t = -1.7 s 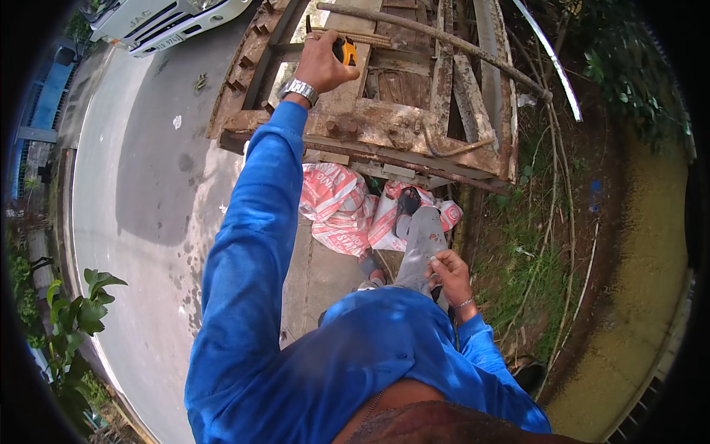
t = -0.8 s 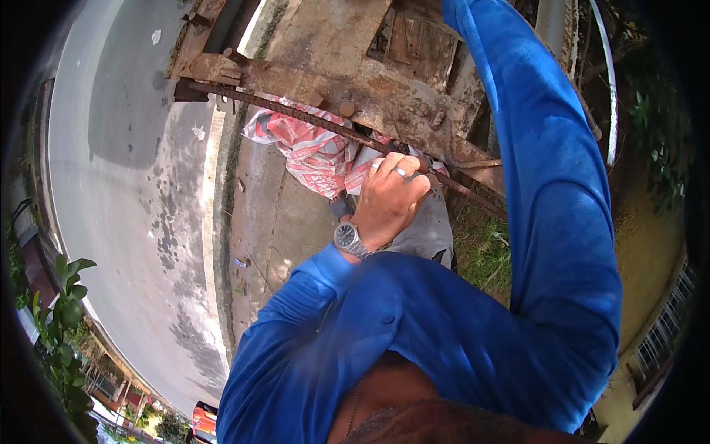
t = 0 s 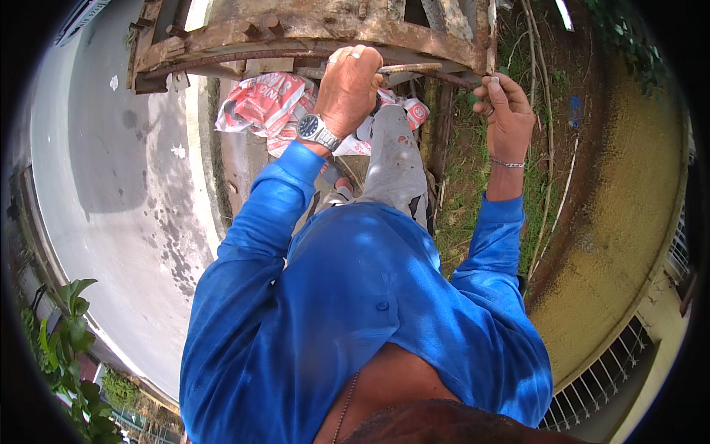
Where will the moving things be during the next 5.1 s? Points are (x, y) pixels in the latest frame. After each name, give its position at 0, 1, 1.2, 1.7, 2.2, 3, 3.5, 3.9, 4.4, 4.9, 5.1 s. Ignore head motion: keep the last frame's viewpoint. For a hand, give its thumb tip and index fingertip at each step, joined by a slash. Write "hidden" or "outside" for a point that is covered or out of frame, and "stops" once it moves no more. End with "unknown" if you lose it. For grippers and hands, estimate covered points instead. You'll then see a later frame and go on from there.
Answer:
small white chalk piece: (495, 80) hidden hidden hidden (388, 44) (385, 44) (395, 26) (403, 12) outside outside outside
short bent rebar piece: (390, 69) (361, 65) (362, 64) (363, 63) (361, 64) (357, 63) (353, 56) (352, 56) (358, 53) (256, 89) (252, 65)
left hand: (379, 72)/(375, 63) (367, 71)/(358, 61) (367, 78)/(363, 63) (368, 81)/(362, 63) (361, 77)/(358, 64) (353, 73)/(352, 62) (347, 65)/(353, 69) (348, 64)/(353, 75) (351, 60)/(359, 67) (257, 102)/(273, 99) (253, 77)/(269, 74)
right hand: (496, 85)/(494, 75) (396, 43)/(397, 36) (396, 41)/(398, 35) (395, 41)/(394, 37) (399, 44)/(400, 40) (396, 40)/(395, 37) (396, 41)/(396, 36) (390, 44)/(389, 38) outside outside outside

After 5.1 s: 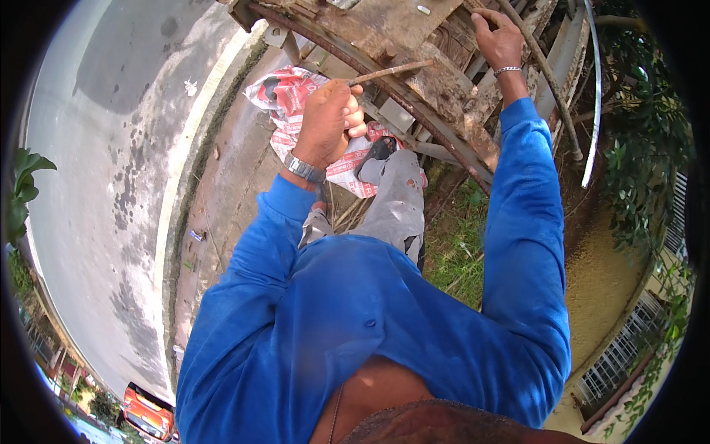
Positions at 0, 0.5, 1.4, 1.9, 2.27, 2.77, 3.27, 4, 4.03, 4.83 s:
short bent rebar piece: (366, 78) (373, 74) (378, 79) (374, 82) (368, 84) (366, 84) (366, 83) (364, 74) (365, 74) (386, 67)
long rusty metal pipe: (535, 53) (520, 33) (524, 89) (512, 81) (496, 81) (496, 82) (477, 100) (480, 112) (482, 115) (494, 164)
left hand: (347, 82)/(359, 90) (352, 73)/(360, 85) (361, 82)/(366, 84) (361, 82)/(364, 82) (357, 84)/(361, 86) (347, 86)/(354, 89) (352, 83)/(362, 94) (347, 73)/(360, 85) (347, 74)/(360, 85) (374, 68)/(382, 76)
right hand: (475, 15)/(478, 10) (519, 45)/(527, 40) (568, 104)/(575, 100) (551, 85)/(559, 80) (535, 88)/(544, 81) (533, 92)/(534, 75) (576, 107)/(575, 94) (589, 159)/(592, 148) (588, 164)/(592, 153) (544, 271)/(549, 267)

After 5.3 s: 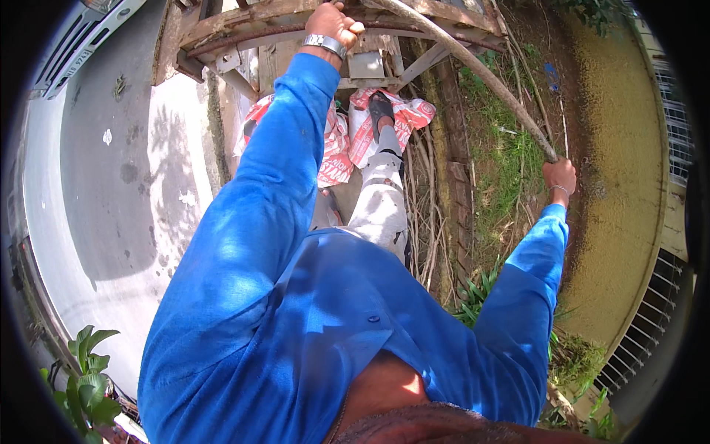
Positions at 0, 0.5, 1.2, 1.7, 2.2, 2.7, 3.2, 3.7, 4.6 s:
short bent rebar piece: (339, 5) outside (331, 8) outside (384, 31) (320, 104) (274, 170) (258, 192) (340, 146)
long rusty metal pipe: (479, 69) (457, 106) (455, 117) (439, 103) (437, 101) (438, 119) (439, 131) (443, 106) (431, 94)
left hand: (330, 10)/(333, 6) (342, 10)/(345, 5) (316, 22)/(330, 23) (350, 10)/(364, 12) (375, 57)/(390, 65) (328, 123)/(341, 130) (305, 185)/(317, 180) (291, 202)/(301, 200) (334, 165)/(342, 174)
right hand: (551, 164)/(557, 162) (497, 226)/(504, 228) (514, 225)/(520, 225) (448, 229)/(449, 235) (434, 223)/(435, 230) (427, 217)/(434, 228) (422, 217)/(427, 227) (424, 215)/(428, 226) (449, 197)/(450, 195)

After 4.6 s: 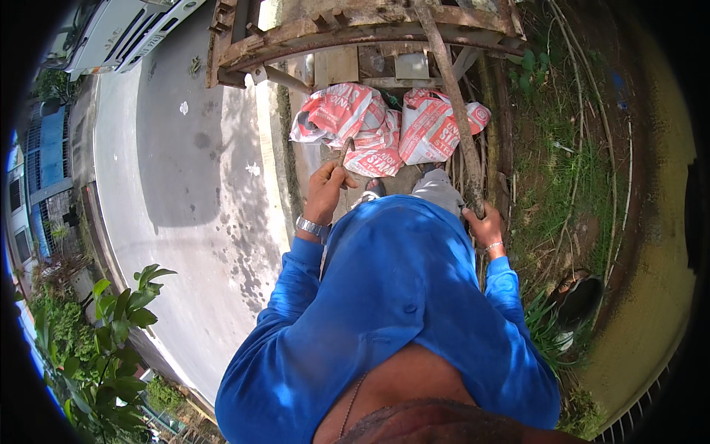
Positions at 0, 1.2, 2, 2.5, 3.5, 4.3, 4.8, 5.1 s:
yellow and black tape measure: hidden outside outside outside outside (298, 24) (297, 65) (308, 56)
short bent rebar piece: (344, 153) outside outside outside hidden hidden hidden hidden
long rusty metal pipe: (457, 102) outside outside outside outside stops
short straight rebar piece: hidden hidden hidden hidden hidden outside (316, 7) (313, 9)
left hand: (339, 169)/(347, 176) outside (275, 49)/(275, 36) (333, 101)/(329, 96) outside (290, 2)/outside (290, 42)/(292, 31) (310, 31)/(307, 27)
right hand: (465, 210)/(470, 207) (528, 105)/(533, 110) outside outside outside outside outside outside

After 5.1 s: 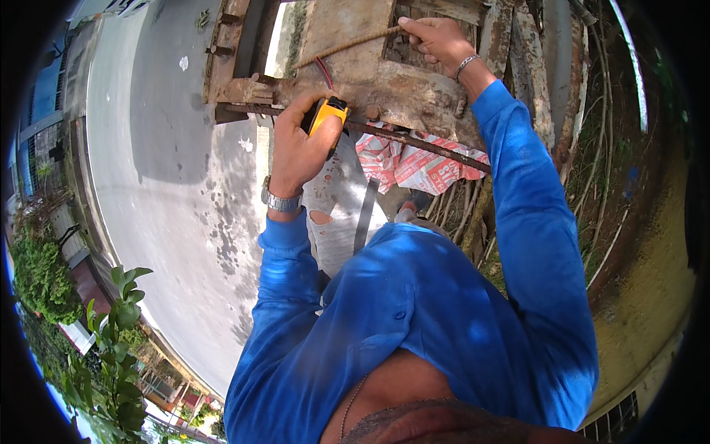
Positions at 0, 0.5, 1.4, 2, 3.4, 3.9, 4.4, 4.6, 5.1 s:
yellow and black tape measure: (327, 120) (367, 131) (310, 57) (320, 54) hidden hidden hidden hidden hidden
small white chalk piece: hidden hidden hidden hidden hidden hidden (458, 38) (437, 40) hidden
left hand: (336, 118)/(334, 100) (385, 139)/(371, 83) (305, 63)/(304, 47) (302, 59)/(302, 62) (301, 47)/(300, 53) stops
right hand: (403, 23)/(411, 38) (378, 117)/(376, 112) (414, 15)/(416, 24) (436, 17)/(431, 13) (402, 20)/(405, 28) (404, 22)/(406, 28) (454, 40)/(451, 28) (442, 37)/(445, 26) (389, 39)/(389, 35)

